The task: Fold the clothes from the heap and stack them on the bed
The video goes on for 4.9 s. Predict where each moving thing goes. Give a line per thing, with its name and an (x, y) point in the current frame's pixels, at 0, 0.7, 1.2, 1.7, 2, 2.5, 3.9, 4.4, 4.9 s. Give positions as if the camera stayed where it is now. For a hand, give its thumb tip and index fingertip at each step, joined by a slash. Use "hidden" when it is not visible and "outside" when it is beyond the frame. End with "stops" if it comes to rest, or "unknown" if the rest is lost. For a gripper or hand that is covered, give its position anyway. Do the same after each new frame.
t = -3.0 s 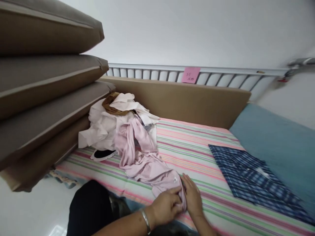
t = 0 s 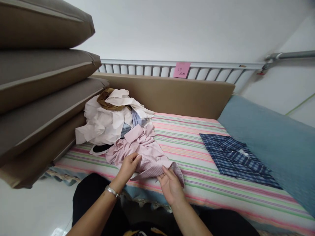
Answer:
pink striped shirt: (144, 155) (140, 152) (134, 152) (132, 151) (133, 150) (133, 152) (142, 148) (176, 122) (181, 143)
left hand: (141, 156)/(140, 160) (121, 145)/(121, 145) (121, 163)/(121, 161) (136, 156)/(136, 154) (135, 158)/(136, 154) (137, 165)/(137, 157) (121, 146)/(119, 148) (85, 32)/(89, 37) (123, 49)/(126, 54)
right hand: (164, 166)/(162, 160) (174, 163)/(172, 159) (157, 164)/(152, 155) (156, 151)/(153, 153) (151, 160)/(147, 153) (153, 155)/(152, 157) (182, 141)/(179, 142) outside unknown

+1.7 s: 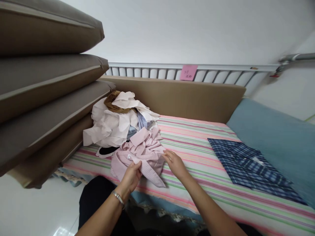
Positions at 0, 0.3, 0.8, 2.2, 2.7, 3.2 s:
pink striped shirt: (140, 155) (141, 154) (140, 156) (150, 152) (197, 131) (197, 151)
left hand: (144, 160)/(144, 158) (143, 162)/(144, 158) (145, 170)/(145, 162) (129, 150)/(127, 151) (106, 40)/(109, 44) (138, 54)/(141, 59)
right hand: (164, 156)/(161, 158) (159, 166)/(155, 158) (162, 161)/(160, 162) (193, 147)/(189, 148) outside unknown

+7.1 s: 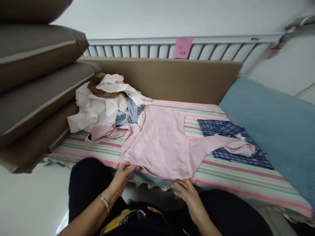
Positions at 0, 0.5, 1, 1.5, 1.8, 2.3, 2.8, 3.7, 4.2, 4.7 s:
pink striped shirt: (160, 144) (157, 147) (159, 143) (159, 140) (158, 137) (158, 135) (166, 134) (166, 142) (162, 139) (157, 138)
left hand: (134, 166)/(132, 163) (138, 166)/(133, 168) (151, 158)/(153, 149) (150, 139)/(151, 131) (145, 130)/(144, 124) (147, 122)/(145, 117) (163, 124)/(163, 119) (180, 146)/(179, 137) (162, 137)/(159, 136) (166, 130)/(165, 131)
right hand: (176, 181)/(177, 177) (170, 176)/(175, 183) (168, 159)/(166, 154) (165, 144)/(165, 138) (172, 141)/(174, 135) (172, 140)/(172, 135) (182, 140)/(179, 136) (254, 142)/(252, 140) (191, 128)/(187, 127) (179, 122)/(181, 124)

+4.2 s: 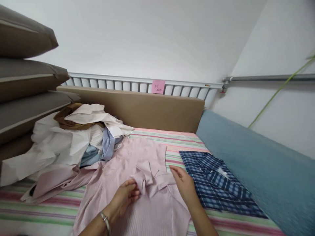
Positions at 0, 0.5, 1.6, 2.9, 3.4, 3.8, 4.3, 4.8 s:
pink striped shirt: (139, 187) (135, 181) (122, 196) (120, 189) (125, 180) (131, 178) (130, 179) (134, 189)
left hand: (138, 184)/(136, 181) (144, 171)/(144, 172) (110, 160)/(109, 158) (112, 159)/(115, 154) (113, 159)/(116, 158) (128, 152)/(126, 149) (109, 143)/(109, 143) (134, 198)/(132, 194)
right hand: (171, 170)/(167, 167) (161, 156)/(163, 158) (164, 219)/(168, 215) (140, 225)/(139, 210) (145, 188)/(143, 190) (144, 188)/(141, 190) (145, 186)/(141, 188) (147, 182)/(142, 181)

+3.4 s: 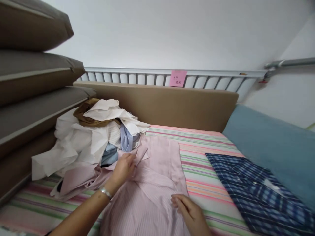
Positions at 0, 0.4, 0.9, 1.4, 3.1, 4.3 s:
pink striped shirt: (150, 187) (155, 184) (159, 187) (166, 203) (162, 208) (171, 216)
left hand: (135, 161)/(137, 160) (148, 152)/(146, 149) (132, 145)/(132, 144) (169, 215)/(165, 209) (158, 216)/(161, 209) (156, 175)/(157, 181)
right hand: (177, 200)/(172, 200) (172, 197)/(168, 199) (175, 197)/(170, 198) (180, 195)/(171, 191) unknown

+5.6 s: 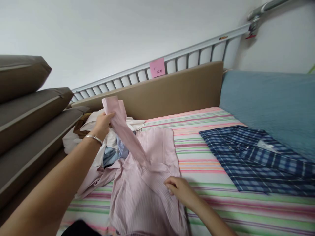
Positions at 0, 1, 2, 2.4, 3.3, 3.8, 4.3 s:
pink striped shirt: (148, 180) (147, 176) (146, 173) (147, 173) stops
right hand: (167, 184)/(166, 188) (170, 178)/(166, 171) (172, 171)/(173, 166) (172, 171)/(174, 165) (171, 172)/(174, 166) stops

